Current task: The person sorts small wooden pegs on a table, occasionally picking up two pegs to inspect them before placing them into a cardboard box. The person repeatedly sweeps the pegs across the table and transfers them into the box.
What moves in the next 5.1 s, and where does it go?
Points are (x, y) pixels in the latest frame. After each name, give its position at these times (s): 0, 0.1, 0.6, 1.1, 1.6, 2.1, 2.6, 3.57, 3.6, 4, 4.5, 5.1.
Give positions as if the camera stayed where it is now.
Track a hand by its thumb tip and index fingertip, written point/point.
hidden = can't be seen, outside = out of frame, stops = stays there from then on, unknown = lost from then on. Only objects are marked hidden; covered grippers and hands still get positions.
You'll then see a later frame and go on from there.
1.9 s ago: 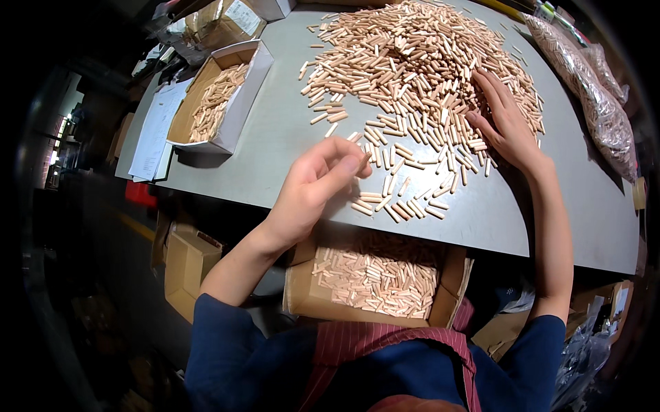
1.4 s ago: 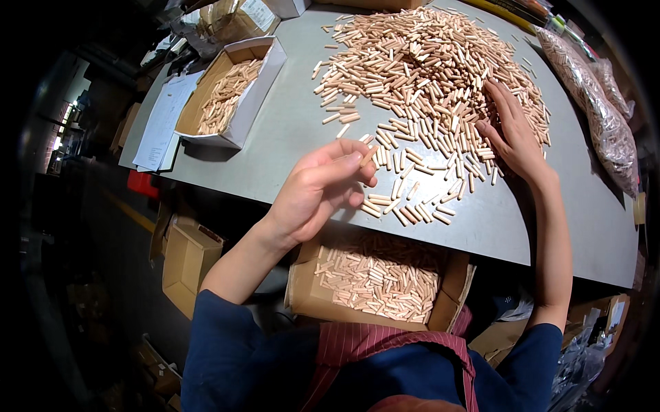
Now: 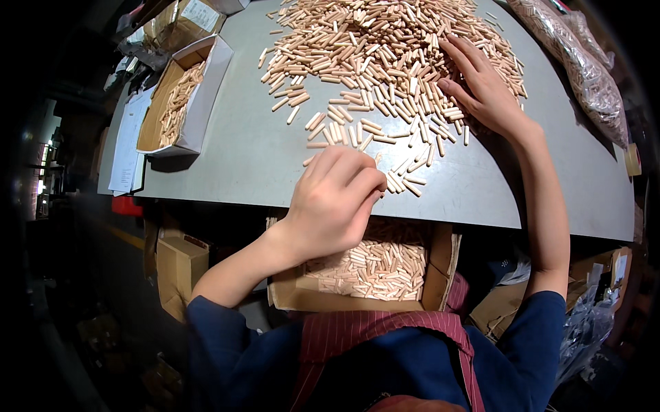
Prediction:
small wooden peg: (381, 193) (382, 189) (436, 64) (441, 81) (437, 84) (429, 88) (423, 94) (433, 85) (434, 84) (425, 88) (420, 89) hidden
left hand: (369, 191)/(376, 184) (371, 184)/(376, 178) (434, 67)/(432, 53) (432, 81)/(416, 46) (428, 88)/(412, 68) (421, 85)/(419, 79) (414, 90)/(414, 85) (416, 76)/(420, 82) (416, 75)/(420, 81) (419, 79)/(419, 80) (411, 73)/(408, 73) (147, 101)/(153, 103)
right hand: (441, 80)/(444, 41) (441, 79)/(442, 41) (444, 83)/(435, 58) (442, 91)/(430, 70) (442, 94)/(420, 78) (440, 91)/(419, 99) (430, 94)/(417, 111) (437, 92)/(424, 105) (438, 92)/(424, 106) (430, 93)/(418, 110) (432, 90)/(419, 101) (470, 63)/(466, 53)

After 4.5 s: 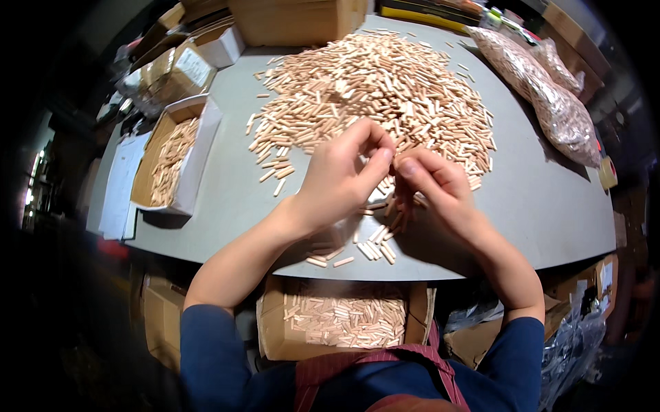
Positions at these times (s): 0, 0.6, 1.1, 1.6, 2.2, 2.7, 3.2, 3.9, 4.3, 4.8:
bunch of wooden pegs: hidden (347, 225) (347, 225) (346, 235) (347, 242) (347, 242) (347, 242) (374, 234) (376, 236) (375, 250)
left hand: (386, 149)/(384, 148) (143, 152)/(148, 155) (289, 179)/(291, 152) (338, 273)/(338, 208) (288, 216)/(292, 177) (296, 237)/(308, 198) (298, 244)/(318, 217) (347, 256)/(365, 205) (363, 265)/(383, 217) (358, 299)/(386, 252)
right hand: (406, 163)/(394, 172) (442, 125)/(439, 115) (450, 126)/(444, 112) (449, 125)/(442, 110) (449, 122)/(442, 110) (448, 122)/(442, 109) (441, 125)/(435, 113) stops

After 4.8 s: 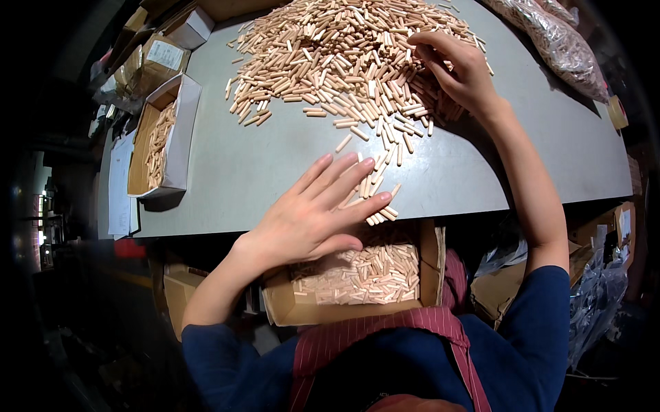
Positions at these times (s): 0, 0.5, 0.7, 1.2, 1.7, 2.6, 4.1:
bunch of wooden pegs: (371, 192) (356, 198) (356, 198) (372, 187) (362, 237) hidden hidden
bunch of wooden pegs: hidden hidden hidden hidden hidden (360, 94) (339, 157)
left hand: (360, 248)/(383, 191) (276, 175)/(282, 136) (301, 179)/(311, 136) (384, 199)/(394, 141) (333, 262)/(363, 238) (392, 116)/(386, 72) (357, 184)/(343, 120)
right hand: (420, 52)/(411, 39) (423, 50)/(411, 35) (424, 50)/(412, 36) (418, 53)/(409, 40) (428, 48)/(416, 35) (436, 27)/(434, 14) (426, 40)/(421, 27)

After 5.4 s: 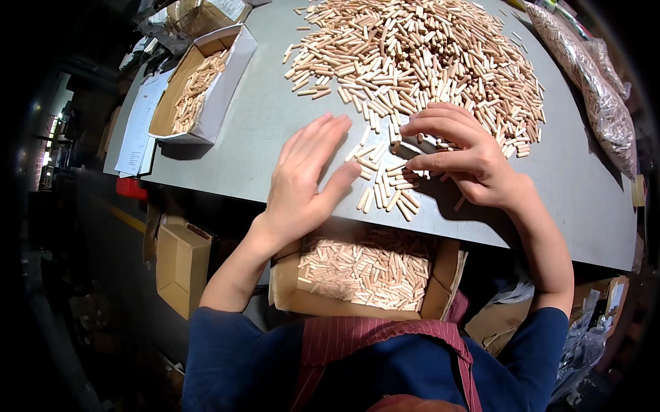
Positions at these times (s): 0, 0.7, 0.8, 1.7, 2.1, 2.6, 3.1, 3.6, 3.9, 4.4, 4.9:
bunch of wooden pegs: (384, 180) (383, 180) (383, 180) (386, 182) (386, 182) (386, 182) (389, 186) (392, 187) (395, 182) (380, 222) hidden
left hand: (357, 169)/(345, 124) (356, 164)/(344, 129) (355, 165)/(344, 129) (329, 162)/(354, 144) (329, 166)/(355, 148) (329, 164)/(353, 147) (332, 186)/(356, 176) (335, 178)/(356, 159) (408, 234)/(425, 165) (377, 291)/(402, 238) (405, 180)/(401, 106)
right hand: (445, 173)/(414, 163) (435, 176)/(405, 170) (433, 176)/(402, 169) (447, 174)/(428, 170) (451, 193)/(421, 187) (464, 152)/(438, 138) (494, 96)/(475, 85) (514, 82)/(497, 68) (518, 77)/(505, 60) (516, 79)/(503, 68) (513, 72)/(505, 54)

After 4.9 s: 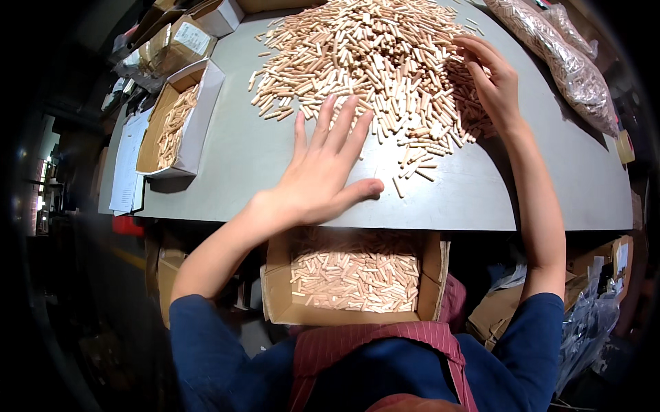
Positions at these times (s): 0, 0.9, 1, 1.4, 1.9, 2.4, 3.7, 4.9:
bunch of wooden pegs: (335, 118) (333, 172) (324, 170) (350, 169) (380, 184) stops
left hand: (376, 183)/(361, 112) (356, 228)/(350, 156) (347, 215)/(333, 145) (376, 220)/(369, 146) (295, 151)/(308, 125) (327, 181)/(347, 163) (322, 222)/(349, 216) (332, 173)/(350, 140)
right hand: (468, 57)/(457, 41) (461, 60)/(452, 48) (461, 60)/(451, 49) (461, 62)/(451, 50) (461, 61)/(451, 48) (461, 63)/(450, 52) (462, 66)/(449, 57) (460, 62)/(447, 47)

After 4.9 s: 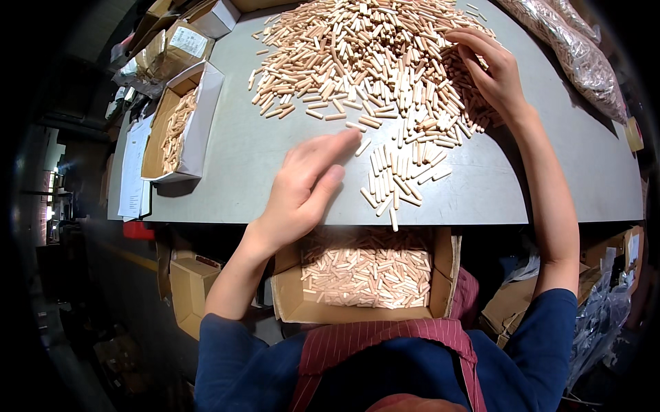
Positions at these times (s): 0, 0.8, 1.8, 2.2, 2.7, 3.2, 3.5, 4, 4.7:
bunch of wooden pegs: (392, 179) (392, 179) (402, 184) (405, 203) hidden hidden hidden hidden hidden
left hand: (337, 170)/(353, 135) (332, 168)/(351, 140) (376, 186)/(399, 148) (381, 227)/(410, 192) (382, 188)/(402, 161) (388, 229)/(420, 181) (366, 233)/(390, 180) (438, 270)/(467, 207) (402, 239)/(410, 161)

